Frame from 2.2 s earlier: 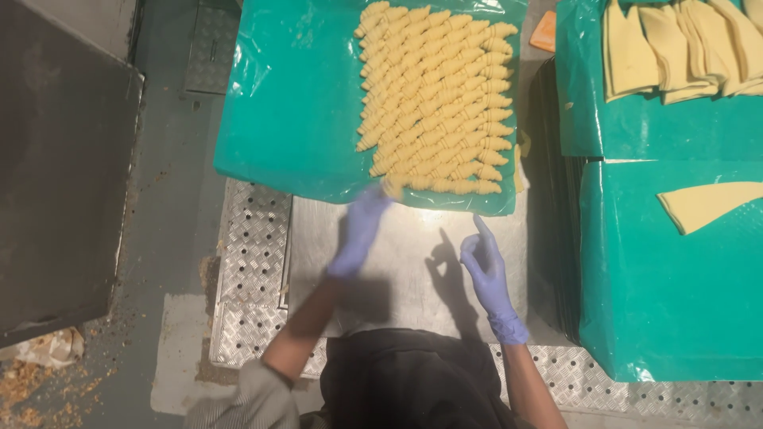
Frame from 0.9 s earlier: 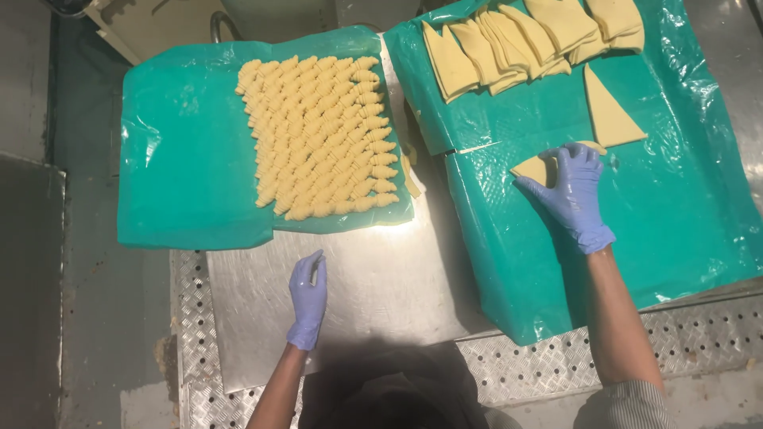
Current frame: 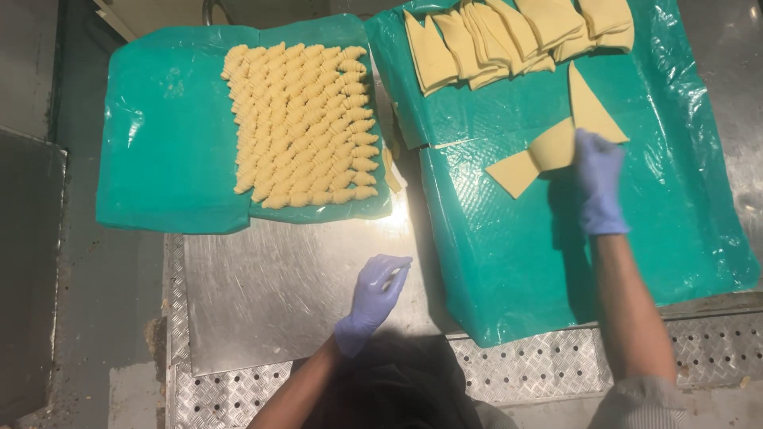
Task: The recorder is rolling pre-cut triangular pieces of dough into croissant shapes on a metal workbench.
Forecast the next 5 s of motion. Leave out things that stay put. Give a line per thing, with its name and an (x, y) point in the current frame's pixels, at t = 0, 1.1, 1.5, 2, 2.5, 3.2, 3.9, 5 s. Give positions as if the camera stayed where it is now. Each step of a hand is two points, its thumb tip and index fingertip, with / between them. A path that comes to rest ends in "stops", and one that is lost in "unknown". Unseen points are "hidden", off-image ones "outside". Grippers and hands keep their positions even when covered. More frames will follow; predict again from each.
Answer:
pale yellow dough piece: (554, 145) (314, 316) (317, 322) (317, 314) (318, 304) (320, 287) (323, 304) (319, 303)
left hand: (406, 270)/(410, 261) (310, 332)/(314, 313) (325, 340)/(322, 323) (343, 367)/(329, 329) (344, 364)/(334, 326) (345, 357)/(336, 321) (309, 343)/(310, 326) (306, 331)/(307, 321)
right hand: (582, 131)/(572, 151) (334, 299)/(310, 316) (316, 298)/(309, 302) (316, 298)/(311, 300) (302, 266)/(299, 272) (303, 205)/(301, 210) (344, 341)/(339, 327) (338, 332)/(334, 323)

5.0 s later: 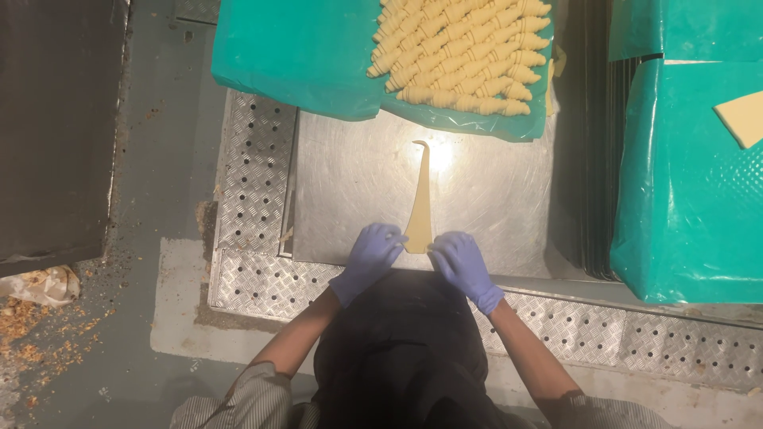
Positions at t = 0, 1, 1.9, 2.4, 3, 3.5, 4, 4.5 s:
left hand: (400, 247)/(404, 236) (413, 244)/(413, 232) (406, 246)/(414, 239) (411, 246)/(415, 235) (415, 241)/(418, 230) (416, 235)/(417, 220) (418, 233)/(421, 217) (419, 226)/(426, 207)
right hand: (432, 256)/(431, 245) (420, 252)/(425, 240) (423, 250)/(424, 241) (423, 246)/(424, 238) (422, 243)/(423, 231) (424, 235)/(422, 222) (425, 232)/(423, 218) (426, 230)/(430, 207)

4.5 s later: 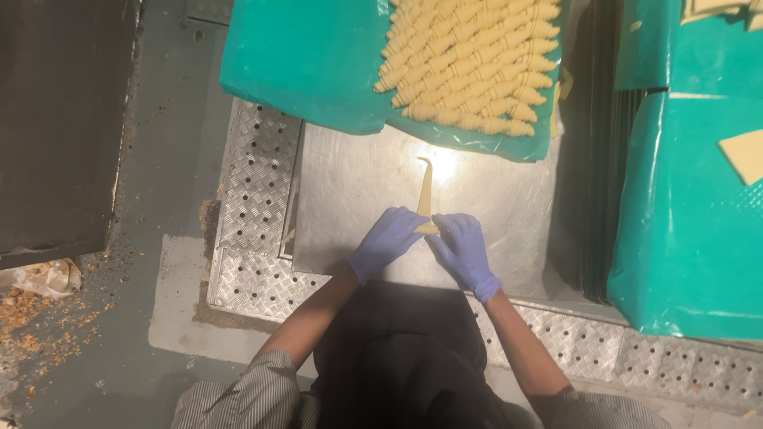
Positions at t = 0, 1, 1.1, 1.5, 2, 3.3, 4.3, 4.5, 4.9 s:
pale yellow dough piece: (426, 219) (472, 230) (475, 230) (480, 235) (486, 234) (490, 230) stops
left hand: (422, 238)/(430, 221) (461, 238)/(472, 221) (469, 242)/(479, 226) (480, 244)/(490, 223) (479, 242)/(488, 219) (487, 238)/(496, 219) (488, 236)/(495, 213) (489, 237)/(497, 215) (490, 237)/(493, 210)
right hand: (428, 242)/(434, 220) (482, 238)/(475, 191) (485, 240)/(476, 192) (493, 243)/(487, 194) (499, 239)/(496, 194) (506, 236)/(505, 192) stops

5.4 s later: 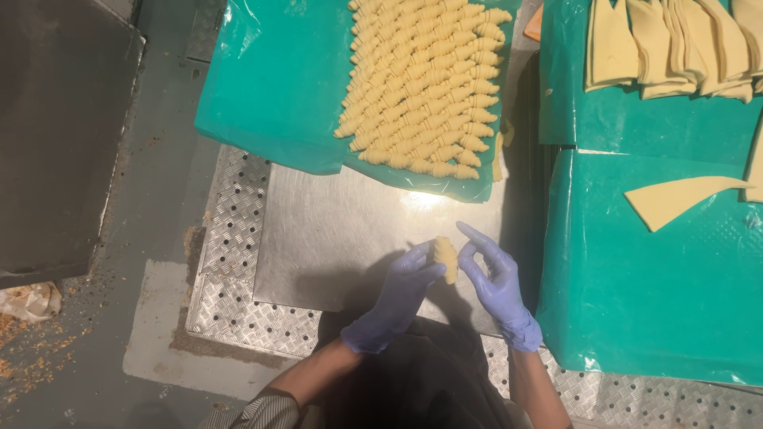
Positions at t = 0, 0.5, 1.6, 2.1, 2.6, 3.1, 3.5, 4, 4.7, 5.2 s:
pale yellow dough piece: (446, 259) (451, 261) (347, 131) (342, 128) (341, 149) stops
pale yellow dough piece: (668, 200) (668, 200) (668, 200) (668, 200) (685, 176) (533, 207) (378, 268) (385, 276) (385, 266) (390, 255)
left hand: (440, 266)/(448, 243) (442, 267)/(444, 261) (347, 144)/(346, 127) (341, 145)/(339, 124) (389, 259)/(393, 248) (438, 267)/(453, 242) (378, 287)/(388, 278) (388, 298)/(391, 300) (393, 326)/(390, 285) (391, 321)/(394, 284)
right hand: (458, 260)/(459, 226) (459, 254)/(469, 215) (462, 238)/(476, 210) (534, 254)/(544, 228) (653, 200)/(674, 189) (553, 226)/(554, 233) (408, 273)/(390, 282) (386, 249)/(373, 251) (380, 252)/(371, 255) (383, 204)/(375, 208)

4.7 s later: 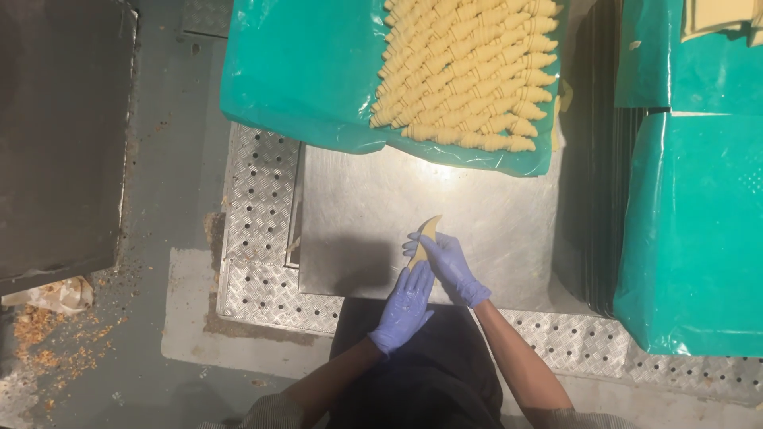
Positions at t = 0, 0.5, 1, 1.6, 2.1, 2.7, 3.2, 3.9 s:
pale yellow dough piece: (421, 247) (426, 235) (425, 228) (420, 250) (423, 253) stops
left hand: (433, 311)/(429, 269) (430, 305)/(434, 267) (430, 304)/(433, 266) (424, 312)/(419, 273) (397, 285)/(401, 280) (419, 275)/(421, 254) (405, 282)/(409, 273) (420, 280)/(413, 277)
right hand: (420, 234)/(408, 237) (423, 180)/(413, 184) (424, 142)/(414, 148) (420, 204)/(425, 178) (436, 287)/(435, 278) (428, 279)/(427, 267) (434, 291)/(432, 278) (425, 280)/(434, 276)

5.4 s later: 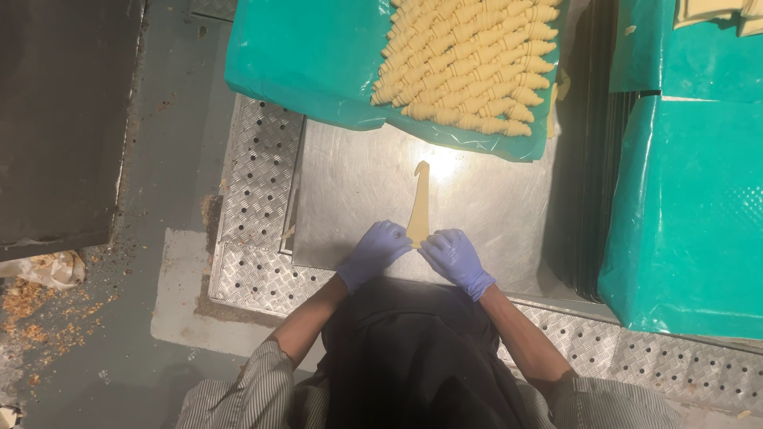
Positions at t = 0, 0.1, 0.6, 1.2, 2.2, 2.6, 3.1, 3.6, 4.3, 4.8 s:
pale yellow dough piece: (418, 219) (418, 219) (419, 218) (420, 211) (418, 212) (423, 202) (432, 221) (450, 234) (460, 237) (460, 233)
left hand: (408, 248)/(410, 244) (407, 247)/(410, 243) (414, 247)/(415, 236) (416, 240)/(415, 234) (414, 234)/(418, 214) (418, 216)/(420, 207) (425, 232)/(440, 220) (437, 240)/(455, 225) (450, 244)/(460, 223) (453, 243)/(466, 226)
right hand: (421, 253)/(423, 245) (422, 252)/(423, 244) (420, 247)/(420, 239) (421, 241)/(420, 234) (419, 234)/(420, 221) (423, 222)/(444, 181) (437, 227)/(432, 187) (453, 244)/(451, 197) (468, 246)/(467, 199) (465, 248)/(463, 201)

